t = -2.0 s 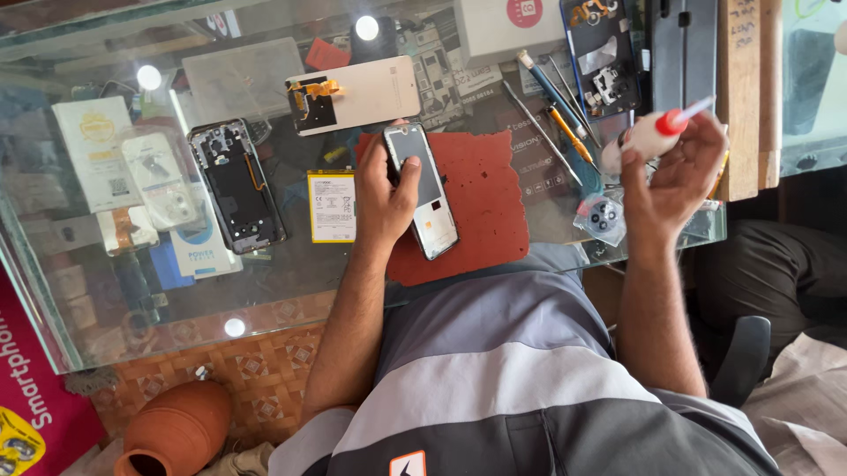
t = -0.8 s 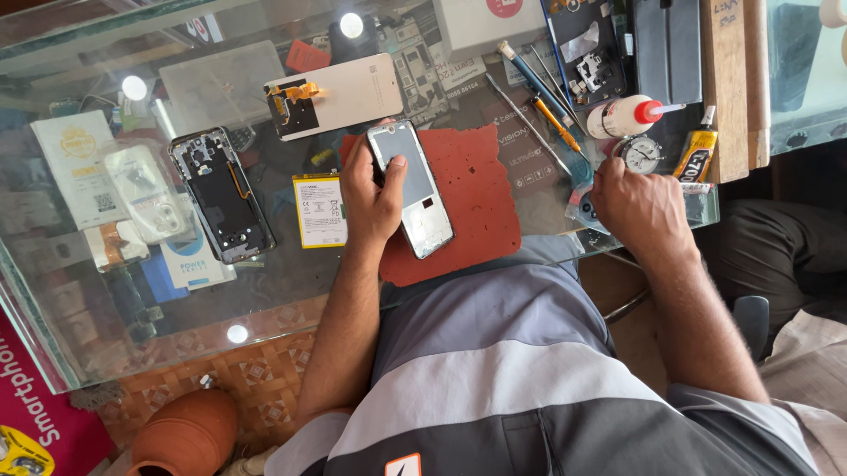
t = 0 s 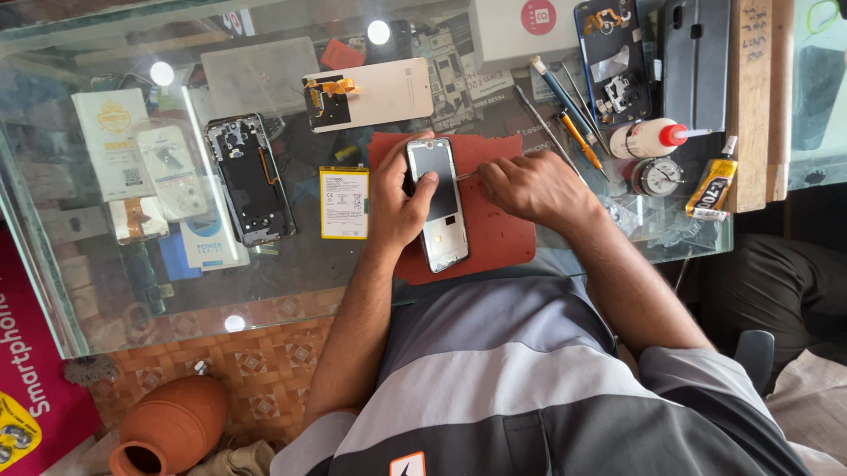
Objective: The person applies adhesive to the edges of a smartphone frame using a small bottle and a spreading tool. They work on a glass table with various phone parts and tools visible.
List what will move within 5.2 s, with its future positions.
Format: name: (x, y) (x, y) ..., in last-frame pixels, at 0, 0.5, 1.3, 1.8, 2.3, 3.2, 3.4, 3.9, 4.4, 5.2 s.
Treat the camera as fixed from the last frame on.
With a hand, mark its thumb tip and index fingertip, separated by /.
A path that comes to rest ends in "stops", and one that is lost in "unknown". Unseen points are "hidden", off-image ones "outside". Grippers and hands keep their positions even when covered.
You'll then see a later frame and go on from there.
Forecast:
right hand: (487, 183)/(498, 178) (471, 187)/(467, 177) (477, 171)/(484, 161) (464, 193)/(483, 175) (480, 177)/(492, 170) (463, 144)/(464, 137) (462, 144)/(462, 135) (465, 160)/(469, 157) (473, 206)/(476, 202) (484, 241)/(487, 237)

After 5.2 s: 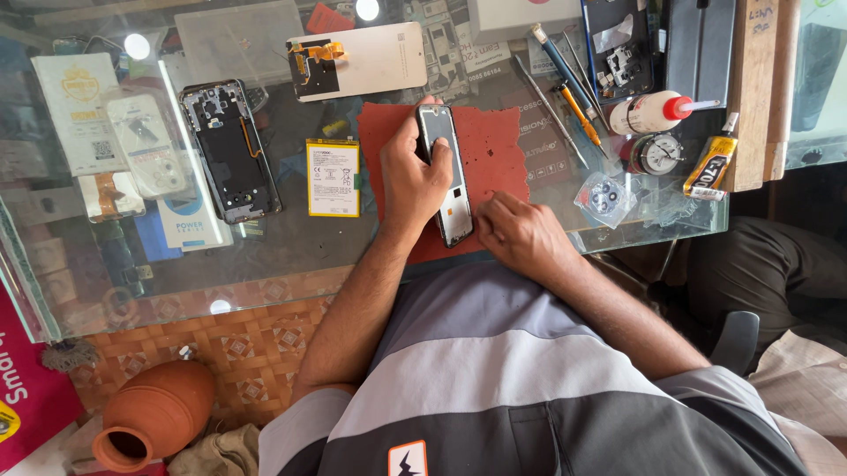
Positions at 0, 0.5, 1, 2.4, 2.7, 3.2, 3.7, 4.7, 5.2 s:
smartphone mid-frame with grey and silver panel: (447, 176) (448, 176) (449, 176) (450, 175) (448, 176) (468, 182) stops
left hand: (437, 141)/(432, 98) (438, 142)/(433, 99) (441, 140)/(438, 99) (442, 142)/(437, 100) (434, 138)/(426, 109) (445, 144)/(436, 125) stops
right hand: (483, 222)/(486, 217) (476, 169)/(476, 162) (465, 114)/(467, 106) (461, 123)/(463, 115) stops

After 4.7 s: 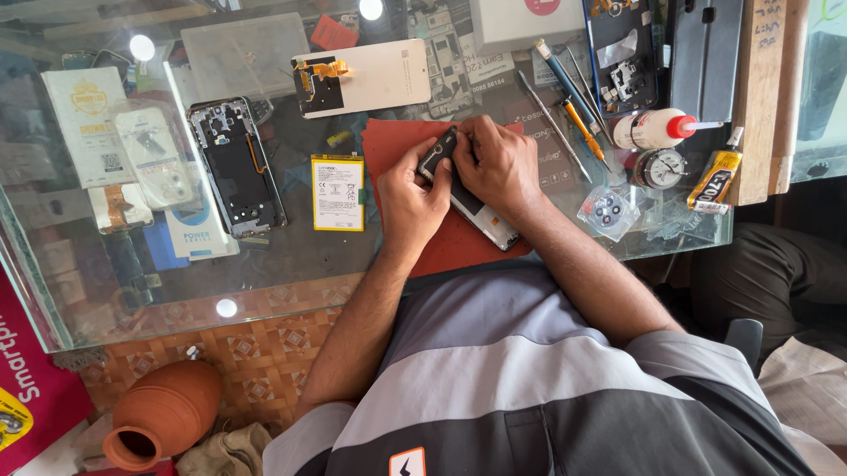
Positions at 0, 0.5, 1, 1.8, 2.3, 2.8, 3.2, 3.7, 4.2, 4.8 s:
smartphone mid-frame with grey and silver panel: (468, 197) (467, 197) (468, 197) (469, 196) (465, 197) (467, 196) (453, 190) (459, 196) stops
left hand: (446, 160)/(438, 141) (447, 160)/(438, 142) (446, 161)/(437, 141) (444, 161)/(437, 141) (445, 160)/(437, 141) (445, 161)/(437, 143) (444, 154)/(430, 127) (446, 150)/(441, 116) stops
right hand: (459, 135)/(468, 132) (459, 137)/(467, 132) (456, 142)/(464, 137) (453, 146)/(460, 140) (460, 134)/(470, 132) (460, 135)/(471, 132) (478, 126)/(478, 118) (468, 130)/(473, 124) (466, 131)/(468, 125) (467, 142)/(470, 138)

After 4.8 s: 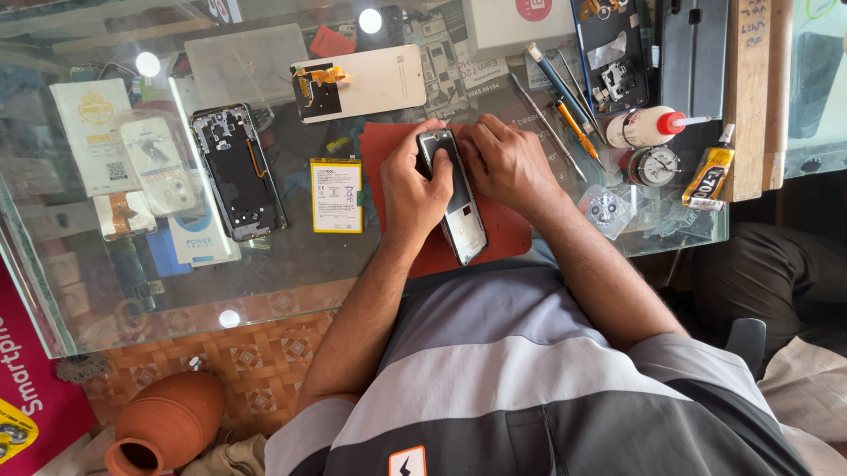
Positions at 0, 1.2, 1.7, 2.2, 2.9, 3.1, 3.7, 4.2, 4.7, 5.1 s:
small thin metal blade: hidden (478, 195) (463, 123) hidden hidden hidden hidden hidden hidden hidden
right hand: (463, 143)/(467, 139) (484, 201)/(485, 192) (477, 127)/(470, 108) (479, 121)/(471, 114) (488, 138)/(468, 119) (478, 127)/(465, 116) (480, 133)/(467, 120) (474, 136)/(464, 120) (476, 141)/(463, 123) (480, 149)/(464, 127)

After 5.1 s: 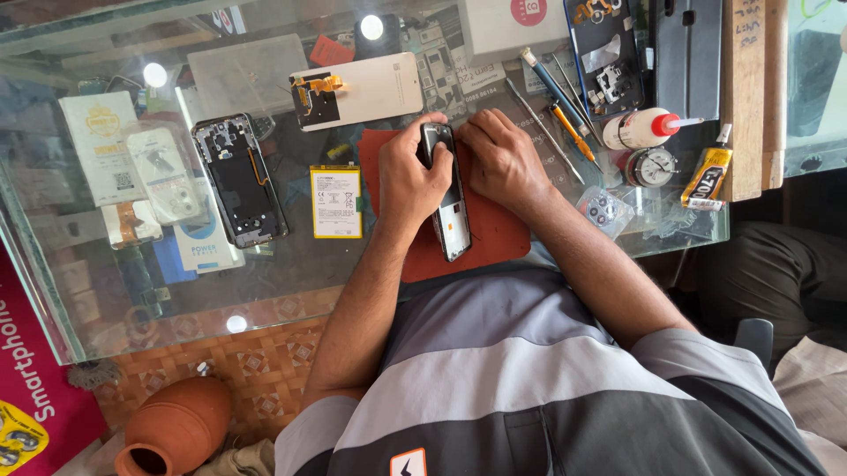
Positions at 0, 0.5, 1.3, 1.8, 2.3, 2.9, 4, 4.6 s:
smartphone mid-frame with grey and silver panel: (449, 192) (449, 192) (448, 189) (447, 190) (447, 190) (447, 190) (448, 188) (434, 178)
left hand: (441, 144)/(443, 118) (440, 145)/(442, 119) (438, 141)/(443, 117) (438, 142)/(439, 113) (438, 144)/(441, 117) (439, 143)/(440, 116) (439, 139)/(441, 117) (419, 134)/(413, 105)
right hand: (477, 154)/(461, 132) (473, 163)/(462, 141) (498, 234)/(473, 217) (497, 158)/(496, 154) (465, 124)/(471, 116) (460, 130)/(465, 121) (465, 179)/(478, 174) (511, 198)/(512, 191)

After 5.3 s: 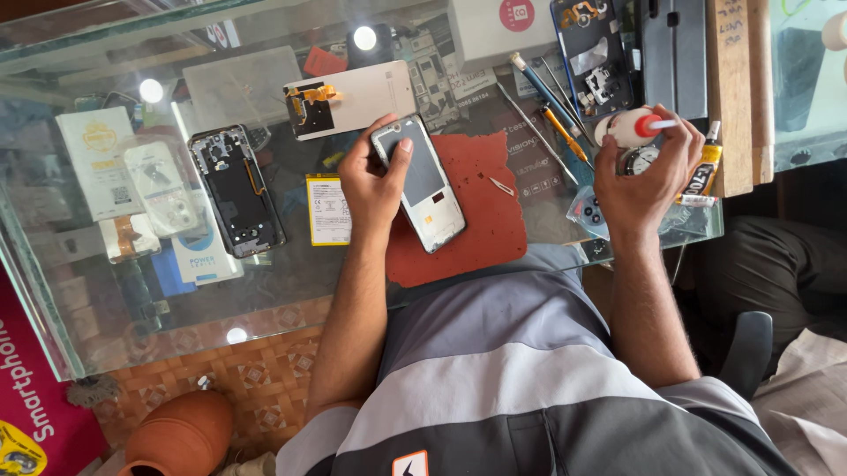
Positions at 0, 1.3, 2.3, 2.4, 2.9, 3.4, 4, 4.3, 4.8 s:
smartphone mid-frame with grey and silver panel: (420, 182) (407, 184) (410, 185) (410, 185) (410, 186) (410, 187) (413, 192) (414, 218) (420, 213)
small white squeeze bottle with red cap: (630, 128) (515, 209) (514, 211) (516, 209) (517, 212) (513, 218) (535, 224) (566, 170) (533, 110)
left hand: (408, 140)/(394, 117) (401, 178)/(365, 151) unknown
right hand: (614, 139)/(657, 115) (508, 221)/(515, 187) (504, 224)/(514, 190) (506, 221)/(516, 188) (506, 226)/(518, 191) (505, 232)/(514, 198) (528, 238)/(534, 201) (559, 187)/(587, 139) (528, 133)/(554, 91)

